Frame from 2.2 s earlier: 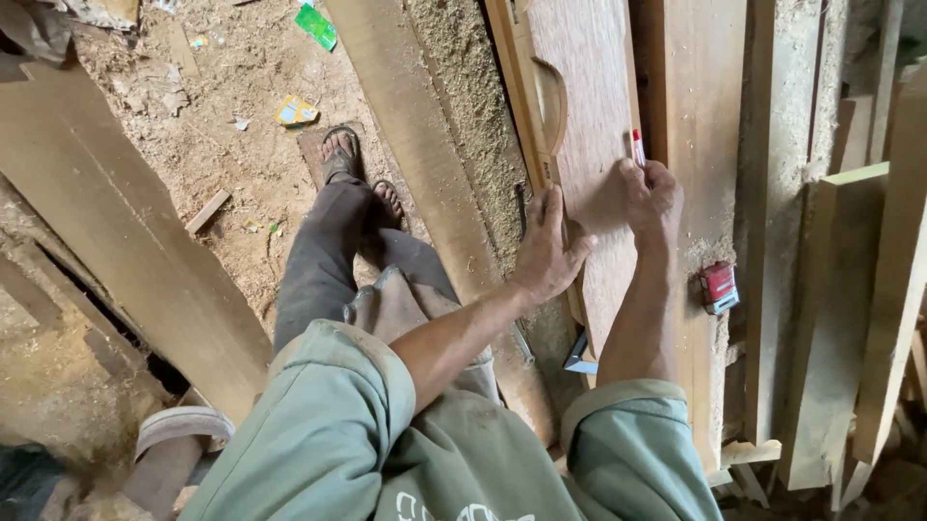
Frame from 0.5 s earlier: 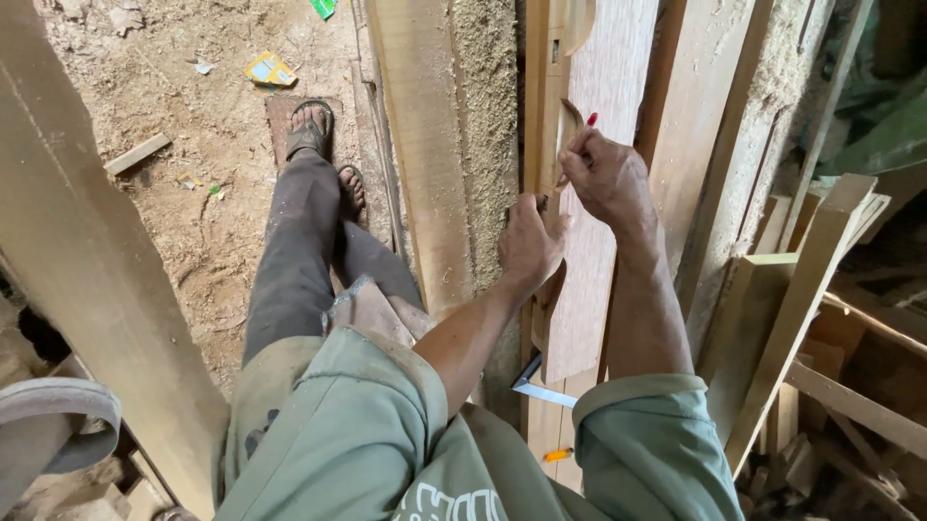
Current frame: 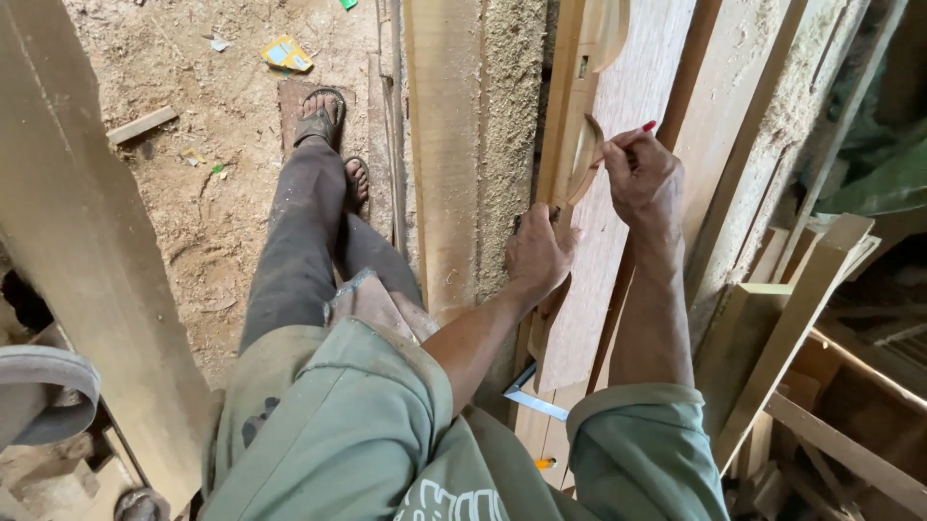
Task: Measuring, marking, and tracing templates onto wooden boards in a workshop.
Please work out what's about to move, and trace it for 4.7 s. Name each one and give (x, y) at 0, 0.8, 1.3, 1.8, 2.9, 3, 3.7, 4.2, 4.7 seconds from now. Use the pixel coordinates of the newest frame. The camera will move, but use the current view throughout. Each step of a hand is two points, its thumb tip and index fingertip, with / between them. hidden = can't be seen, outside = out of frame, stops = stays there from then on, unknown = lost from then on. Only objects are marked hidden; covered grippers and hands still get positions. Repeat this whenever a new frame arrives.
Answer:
scalloped wooden template board: (620, 123) (622, 120) (621, 121) (622, 148) (606, 193) (606, 196) outside outside (626, 143)
red-tipped pencil: (623, 145) (627, 139) (628, 143) (677, 196) (596, 285) (574, 294) (601, 395) (775, 443) (565, 325)
left hand: (580, 236)/(558, 220) (579, 237)/(557, 218) (579, 235)/(556, 218) (577, 226)/(554, 213) (363, 239)/(345, 218) (397, 260)/(377, 231) (519, 367)/(555, 245) (643, 269)/outside (563, 67)/(685, 90)
right hand: (603, 145)/(610, 153) (607, 131)/(613, 140) (611, 136)/(614, 146) (666, 188)/(653, 189) (543, 300)/(599, 277) (519, 310)/(571, 288) (522, 466)/(599, 341) (828, 493)/(823, 409) (583, 311)/(576, 306)

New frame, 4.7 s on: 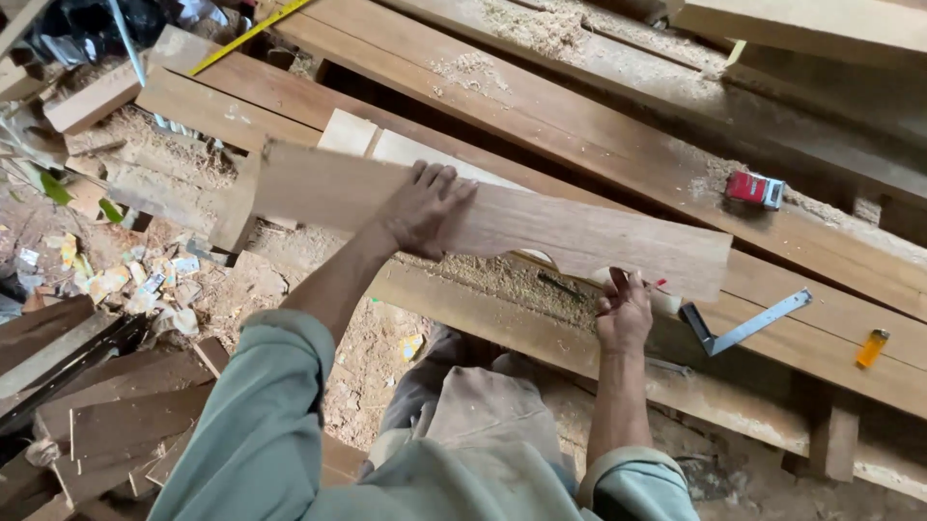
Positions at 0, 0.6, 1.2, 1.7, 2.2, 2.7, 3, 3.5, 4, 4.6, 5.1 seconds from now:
scalloped wooden template board: (500, 217) (490, 203) (495, 199) (477, 189) (483, 187) (468, 180) stops
red-tipped pencil: (642, 291) (651, 300) (676, 285) (657, 280) (591, 226) (510, 184) (517, 185) stops
left hand: (435, 257)/(472, 188) (426, 229)/(445, 165) (431, 221)/(439, 150) (416, 213)/(416, 150) (433, 215)/(393, 194) (494, 236)/(459, 219) (493, 231)/(460, 220) (487, 224)/(454, 216) (479, 223)/(447, 217) stops
right hand: (636, 271)/(631, 273) (621, 295)/(653, 298) (643, 272)/(669, 296) (622, 271)/(654, 292) (561, 253)/(591, 213) (498, 229)/(516, 169) (506, 227)/(520, 177) (517, 219)/(525, 175) (510, 224)/(525, 174) stops

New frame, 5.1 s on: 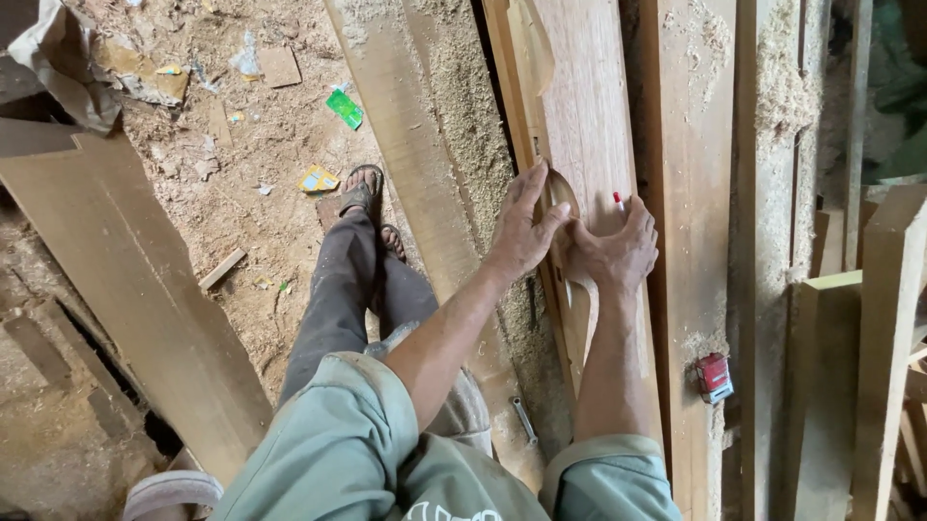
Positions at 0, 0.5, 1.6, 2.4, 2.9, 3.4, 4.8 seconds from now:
scalloped wooden template board: (591, 145) (591, 158) (595, 158) (605, 173) (600, 178) stops
red-tipped pencil: (620, 205) (616, 205) (620, 203) (615, 220) (603, 226) stops
left hand: (571, 201)/(547, 157) (521, 183)/(523, 160) (525, 176)/(529, 156) (548, 134)/(542, 128) stops
right hand: (570, 222)/(630, 200) (556, 227)/(625, 204) (559, 224)/(619, 203) (558, 248)/(635, 200) (558, 261)/(628, 212) (562, 261)/(624, 213) (547, 255)/(611, 215)

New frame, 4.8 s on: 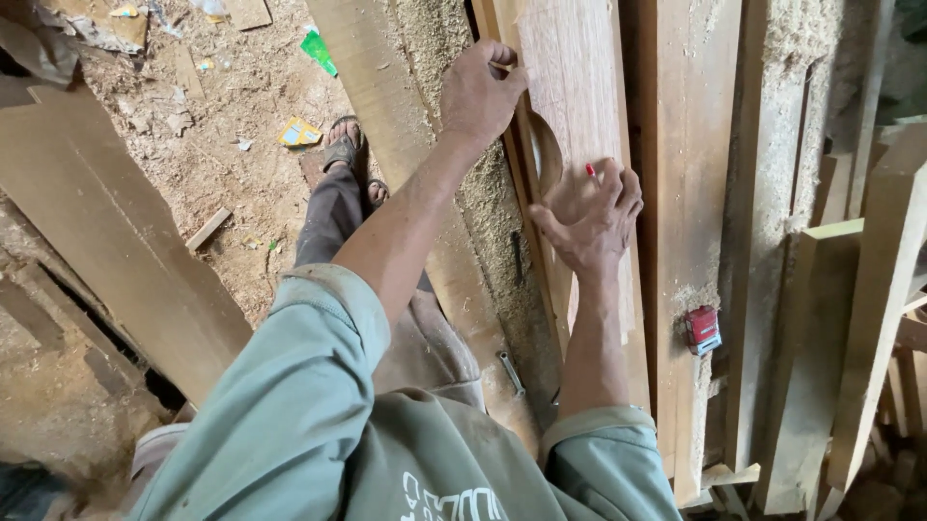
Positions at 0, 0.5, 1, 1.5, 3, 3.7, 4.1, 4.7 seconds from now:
red-tipped pencil: (594, 177) (610, 173) (616, 173) (609, 161) stops
left hand: (527, 71)/(518, 65) (508, 145)/(505, 126) (548, 165)/(530, 125) (556, 197)/(551, 165) (569, 234)/(555, 189) (563, 245)/(546, 193) (549, 251)/(539, 202) (526, 205)/(515, 175)
right hand: (527, 209)/(597, 163) (543, 209)/(609, 165) (548, 206)/(616, 162) (556, 205)/(611, 156) (551, 208)/(620, 158) (552, 208)/(625, 153) (543, 207)/(611, 154) (544, 213)/(616, 158)

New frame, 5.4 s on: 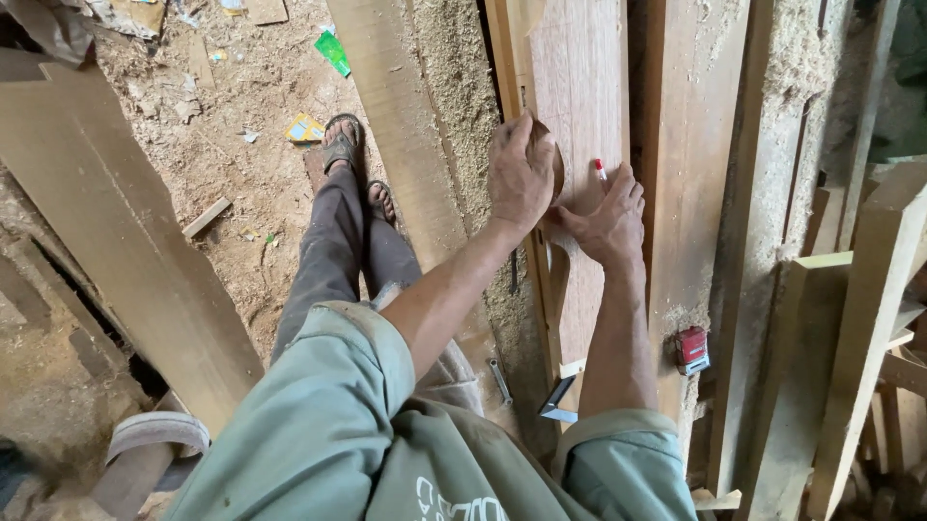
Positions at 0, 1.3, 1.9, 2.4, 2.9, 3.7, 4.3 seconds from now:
red-tipped pencil: (601, 175) (561, 202) (578, 199) (581, 195) (581, 195) (629, 224) (570, 185)
left hand: (554, 140)/(534, 118) (542, 85)/(523, 86) (539, 81)/(520, 84) (540, 83)/(521, 84) (541, 84)/(519, 87) (538, 91)/(503, 75) (539, 93)/(507, 80)
right hand: (555, 217)/(620, 168) (545, 204)/(602, 180) (541, 220)/(607, 167) (543, 219)/(607, 162) (544, 221)/(606, 165) (659, 205)/(616, 200) (558, 171)/(557, 167)

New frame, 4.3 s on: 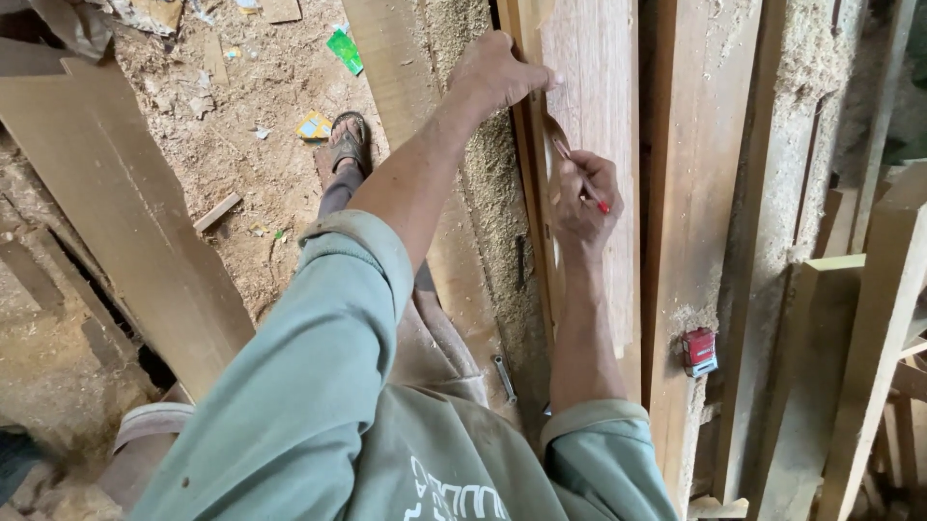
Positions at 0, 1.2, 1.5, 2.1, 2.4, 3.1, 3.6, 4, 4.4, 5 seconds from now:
scalloped wooden template board: (597, 127) (596, 125) (592, 121) (589, 114) (590, 113) (587, 113) (586, 115) (593, 121) (648, 94) (698, 150)
red-tipped pencil: (584, 179) (582, 192) (583, 190) (577, 197) (579, 198) (578, 195) (582, 167) (606, 239) (681, 242) (673, 269)
left hand: (554, 88)/(522, 75) (559, 83)/(523, 70) (554, 81)/(520, 70) (556, 77)/(518, 64) (555, 78)/(518, 65) (551, 80)/(517, 66) (552, 80)/(516, 72) (429, 163)/(432, 164) (222, 262)/(204, 264) (263, 243)/(258, 262)
right hand: (572, 166)/(571, 162) (575, 174)/(569, 167) (570, 167)/(567, 159) (568, 184)/(567, 176) (568, 182)/(568, 178) (566, 178)/(566, 176) (570, 143)/(565, 149) (547, 260)/(620, 218) (625, 254)/(694, 219) (652, 272)/(678, 269)

